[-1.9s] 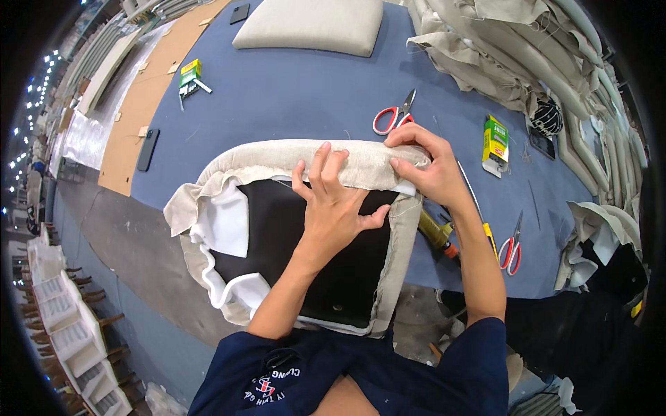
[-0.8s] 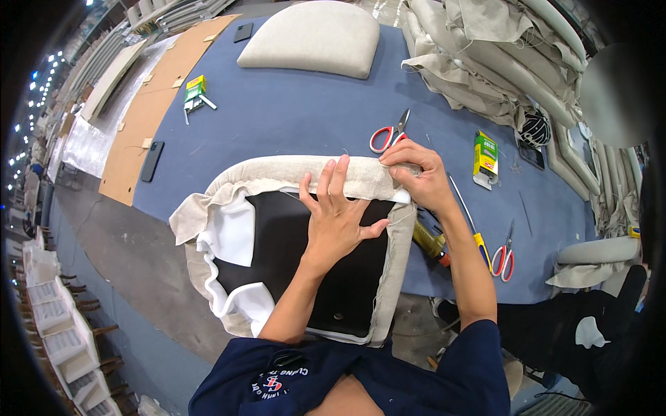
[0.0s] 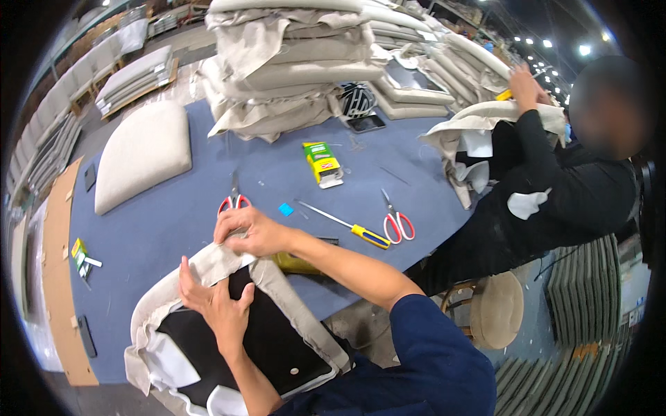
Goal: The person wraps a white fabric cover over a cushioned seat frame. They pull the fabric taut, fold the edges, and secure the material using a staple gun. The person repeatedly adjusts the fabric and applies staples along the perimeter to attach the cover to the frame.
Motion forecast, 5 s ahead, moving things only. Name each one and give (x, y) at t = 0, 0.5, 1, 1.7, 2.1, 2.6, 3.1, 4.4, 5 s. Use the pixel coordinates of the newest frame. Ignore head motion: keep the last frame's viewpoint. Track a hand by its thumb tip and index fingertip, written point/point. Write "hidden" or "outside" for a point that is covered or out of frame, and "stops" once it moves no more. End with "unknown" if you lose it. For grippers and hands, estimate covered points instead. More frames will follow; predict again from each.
seat cushion with black base and off-white fabric cover: (239, 335) (246, 334) (239, 335) (223, 342) (222, 344) (221, 348) (222, 345) (225, 351) (226, 358)
left hand: (250, 281)/(217, 266) (240, 282)/(212, 262) (240, 279)/(218, 267) (251, 282)/(223, 276) (253, 283)/(226, 263) (248, 285)/(222, 266) (253, 281)/(225, 261) (246, 279)/(227, 266) (246, 287)/(227, 278)
right hand: (228, 246)/(219, 247) (226, 247)/(218, 245) (228, 248)/(218, 245) (230, 243)/(220, 243) (233, 242)/(222, 242) (232, 241)/(220, 241) (232, 242)/(220, 242) (237, 264)/(225, 252) (238, 272)/(228, 270)

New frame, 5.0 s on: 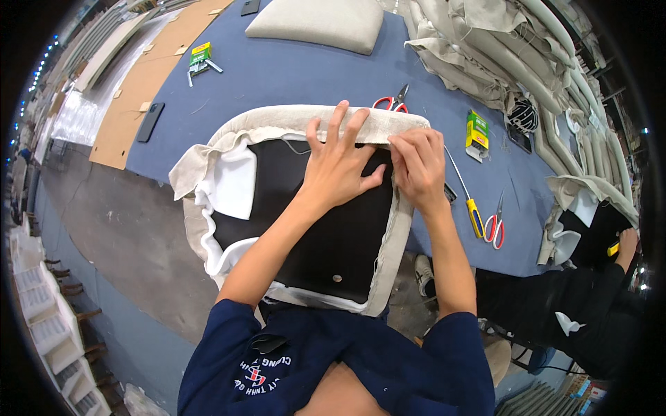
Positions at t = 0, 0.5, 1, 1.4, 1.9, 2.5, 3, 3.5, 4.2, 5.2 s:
seat cushion with black base and off-white fabric cover: (304, 210) (298, 226) (299, 231) (302, 230) (298, 226) (296, 225) (297, 222) (296, 216) (292, 210) (292, 200)
left hand: (378, 166)/(368, 147) (349, 146)/(368, 125) (341, 128)/(359, 114) (349, 127)/(360, 114) (352, 125)/(358, 115) (341, 123)/(346, 113) (349, 119)/(352, 108) (350, 118)/(358, 106) (349, 133)/(374, 106) (353, 125)/(366, 107)
right hand: (391, 148)/(392, 137) (380, 168)/(379, 154) (369, 167)/(370, 154) (368, 166)/(371, 140) (364, 162)/(369, 133) (357, 159)/(360, 129) (359, 156)/(364, 123) (350, 146)/(364, 118) (360, 149)/(373, 126) (368, 151)/(374, 128)

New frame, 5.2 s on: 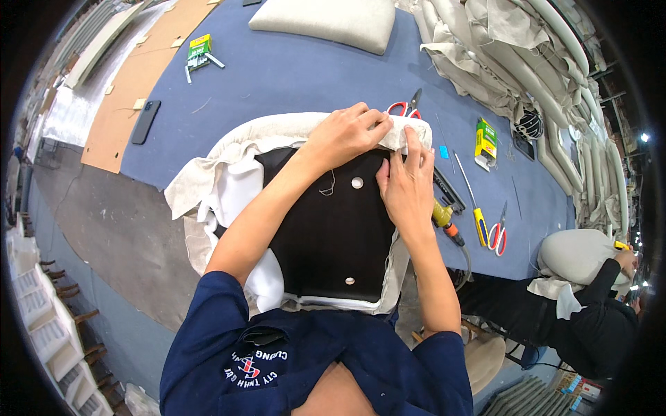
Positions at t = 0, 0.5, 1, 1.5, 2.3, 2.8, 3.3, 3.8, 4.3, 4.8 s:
seat cushion with black base and off-white fabric cover: (307, 213) (306, 217) (307, 241) (289, 255) (285, 374) (319, 144) (326, 177) (332, 115) (282, 124) (258, 132)
left hand: (373, 136)/(388, 119) (376, 132)/(383, 126) (348, 144)/(369, 131) (273, 133)/(275, 121) unknown
right hand: (386, 164)/(393, 141) (386, 163)/(393, 142) (374, 202)/(381, 177) (310, 129)/(362, 53) unknown

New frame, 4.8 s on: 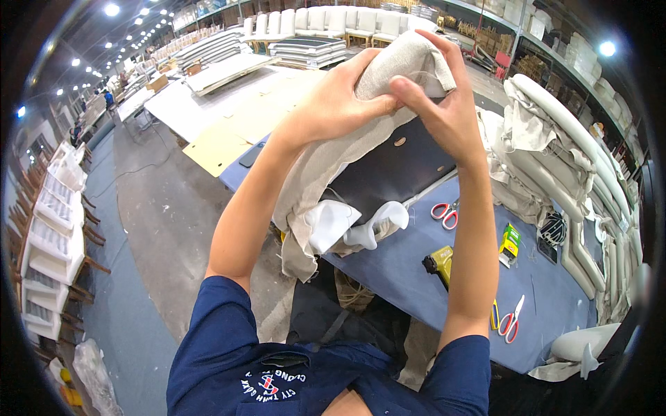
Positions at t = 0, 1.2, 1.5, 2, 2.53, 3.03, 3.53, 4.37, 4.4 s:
seat cushion with black base and off-white fabric cover: (369, 161) (373, 164) (371, 145) (363, 136) (388, 124) (386, 128) (380, 146) (368, 136) (367, 137)
yellow pneumatic staple gun: (439, 264) (439, 264) (439, 264) (439, 264) (462, 258) (471, 109) (511, 181) (476, 81) (476, 80)
left hand: (404, 102)/(397, 61) (382, 100)/(415, 65) (303, 177)/(321, 155) (306, 133)/(291, 111) (357, 104)/(353, 85) (411, 68)/(395, 91) (430, 101)/(425, 116) (424, 100)/(421, 116) (424, 100)/(422, 116)
right hand: (399, 78)/(418, 34) (427, 52)/(424, 35) (424, 55)/(427, 31) (443, 199)/(454, 185) (436, 280)/(450, 263) (434, 166)/(453, 142) (484, 221)/(494, 193) (438, 134)/(454, 115) (439, 132)/(454, 114)

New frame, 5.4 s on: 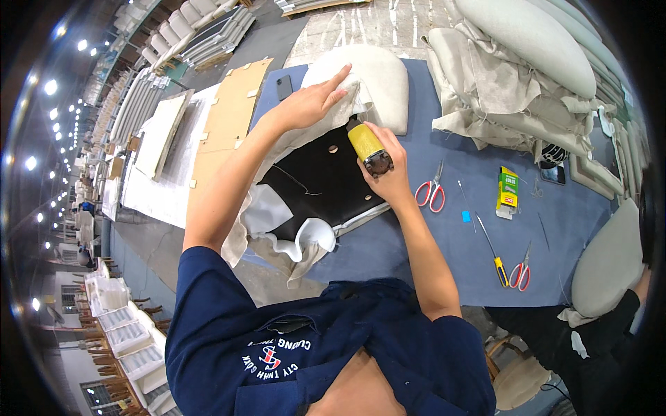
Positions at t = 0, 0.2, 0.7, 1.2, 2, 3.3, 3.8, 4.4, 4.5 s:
seat cushion with black base and off-white fabric cover: (312, 175) (310, 176) (310, 178) (311, 177) (319, 192) (332, 207) (293, 204) (280, 203) (280, 201)
yellow pneumatic staple gun: (368, 148) (370, 148) (377, 139) (397, 171) (432, 257) stops
yellow-handled screwdriver: (496, 258) (496, 258) (496, 258) (496, 258) (496, 258) (496, 258) (499, 254) (379, 160) (330, 154)
left hand: (345, 91)/(349, 68) (346, 101)/(354, 68) (350, 116)/(360, 71) (340, 119)/(353, 74) (345, 152)/(371, 98) (329, 164)/(336, 108) (293, 157)/(283, 101) (275, 165)/(260, 106) (276, 163)/(262, 103)
right hand: (362, 156)/(365, 123) (362, 157)/(365, 122) (364, 144)/(374, 115) (382, 178)/(389, 155) (402, 242)/(400, 218) (453, 219)/(458, 211) (497, 256)/(502, 249) (390, 167)/(405, 140) (356, 161)/(371, 142)

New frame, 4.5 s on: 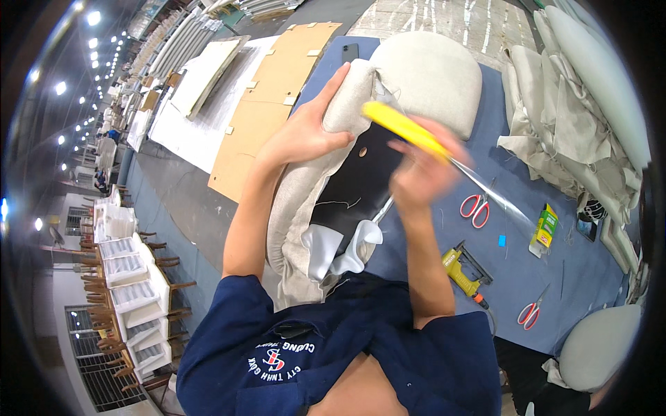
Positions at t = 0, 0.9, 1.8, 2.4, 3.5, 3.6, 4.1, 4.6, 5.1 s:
seat cushion with black base and off-white fabric cover: (338, 179) (325, 182) (390, 194) (364, 200) (359, 181) (354, 183) (345, 186) (360, 181) (352, 189)
yellow pneumatic staple gun: (464, 271) (464, 271) (464, 271) (461, 269) (425, 212) (417, 204) (402, 202) (407, 194) (406, 183)
yellow-handled screwdriver: (442, 153) (425, 136) (515, 280) (509, 287) stops
left hand: (344, 137)/(340, 68) (323, 134)/(316, 70) (388, 160)/(395, 111) (377, 151)/(381, 98) (397, 87)/(404, 102) (388, 83)/(400, 100) (370, 84)/(382, 101) (399, 76)/(402, 92) (410, 102)/(422, 70)
right hand: (449, 163)/(464, 147) (396, 134)/(404, 120) (507, 284)/(516, 282) (448, 268)/(453, 257) (412, 187)/(429, 150) (405, 182)/(420, 144) (396, 189)/(402, 149) (398, 185)/(406, 146) (403, 181)/(410, 141)

